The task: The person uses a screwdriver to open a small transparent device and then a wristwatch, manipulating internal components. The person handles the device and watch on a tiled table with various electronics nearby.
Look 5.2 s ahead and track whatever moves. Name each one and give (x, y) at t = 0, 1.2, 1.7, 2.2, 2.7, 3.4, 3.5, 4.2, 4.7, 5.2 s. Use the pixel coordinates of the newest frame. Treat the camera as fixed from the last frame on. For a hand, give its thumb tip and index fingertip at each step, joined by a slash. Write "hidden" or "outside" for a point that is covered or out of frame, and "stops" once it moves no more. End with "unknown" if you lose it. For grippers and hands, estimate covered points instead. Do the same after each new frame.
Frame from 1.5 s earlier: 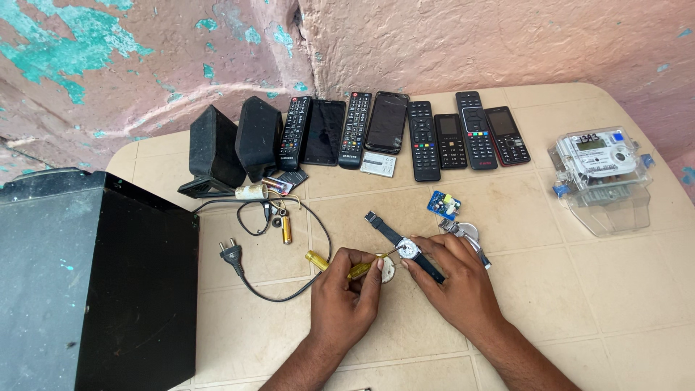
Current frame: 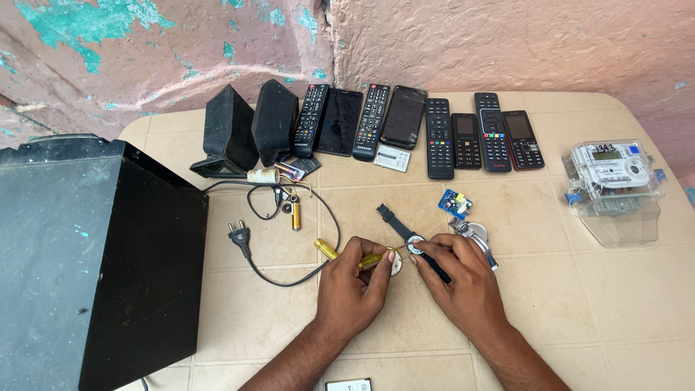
yellow-handled screwdriver: (376, 258) (372, 253) (344, 234) (349, 231) (380, 253) (373, 258) (373, 258) (372, 255) (370, 249) (369, 248)
left hand: (389, 257)/(381, 257) (385, 254)/(377, 250) (357, 233)/(352, 230) (361, 232)/(356, 227) (389, 260)/(381, 249) (383, 262)/(376, 254) (384, 262)/(377, 254) (381, 259)/(374, 251) (379, 252)/(372, 245) (381, 250)/(374, 244)
right hand: (416, 265)/(419, 246) (421, 259)/(421, 247) (423, 256)/(428, 249) (402, 264)/(405, 253) (420, 266)/(431, 239) (418, 267)/(426, 242) (417, 266)/(426, 243) (419, 265)/(428, 240) (471, 249)/(487, 218) (482, 239)/(491, 215)

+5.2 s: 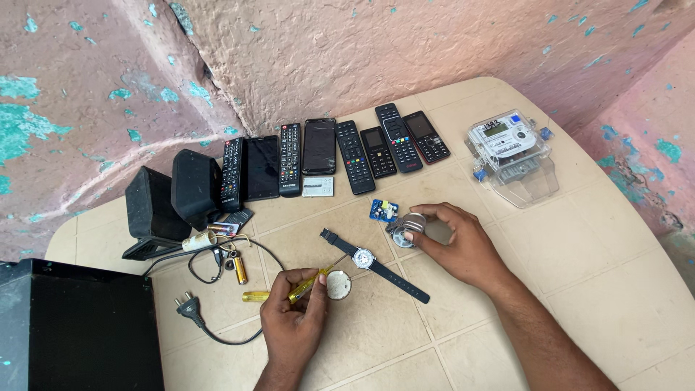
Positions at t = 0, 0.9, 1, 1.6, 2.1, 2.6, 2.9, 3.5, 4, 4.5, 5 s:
yellow-handled screwdriver: (313, 281) (313, 282) (314, 281) (318, 282) (319, 285) (319, 286) (319, 286) (324, 283) (324, 279) (262, 262) (277, 248)
silver metal-band wristwatch: (407, 229) (401, 236) (400, 233) (402, 237) (399, 237) (393, 247) (389, 245) (394, 251) (398, 248) (393, 248) (363, 266)
left hand: (323, 280)/(317, 276) (324, 279)/(317, 276) (324, 280)/(318, 276) (328, 281)/(321, 276) (329, 283)/(322, 279) (330, 283)/(323, 280) (330, 284)/(324, 279) (333, 284)/(327, 276) (333, 285)/(325, 274) (268, 268)/(263, 255) (290, 274)/(282, 247)
right hand: (413, 239)/(416, 214) (413, 249)/(418, 231) (414, 245)/(419, 227) (413, 250)/(410, 233) (403, 249)/(400, 220) (405, 264)/(388, 231) (400, 268)/(382, 242) (408, 263)/(393, 251) (404, 272)/(396, 229) (399, 263)/(398, 231) (367, 283)/(364, 247)

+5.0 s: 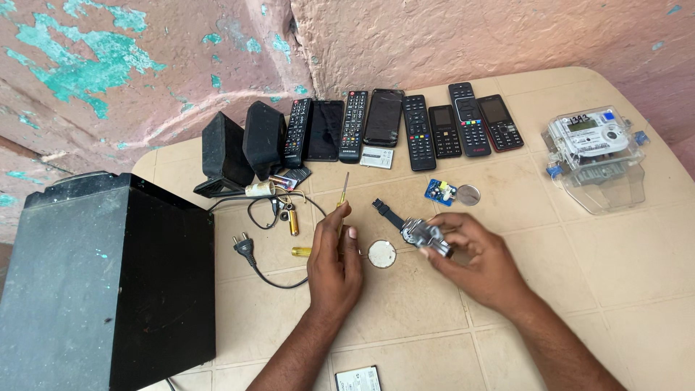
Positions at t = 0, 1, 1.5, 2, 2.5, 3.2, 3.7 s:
yellow-handled screwdriver: (341, 204) (348, 226) (366, 271) (367, 261) (358, 261) (363, 256) (365, 258)
silver metal-band wristwatch: (427, 236) (406, 257) (411, 248) (411, 253) stops
left hand: (350, 231)/(346, 204) (357, 233)/(352, 214) (376, 258)/(368, 265) (382, 256)/(375, 256) (371, 253)/(367, 256) (373, 249)/(369, 250) (374, 248)/(370, 253)
right hand: (424, 254)/(426, 219) (414, 272)/(418, 254) (422, 251)/(425, 231) (415, 271)/(410, 236) (416, 272)/(410, 237) (429, 269)/(424, 262) (429, 282)/(427, 258)

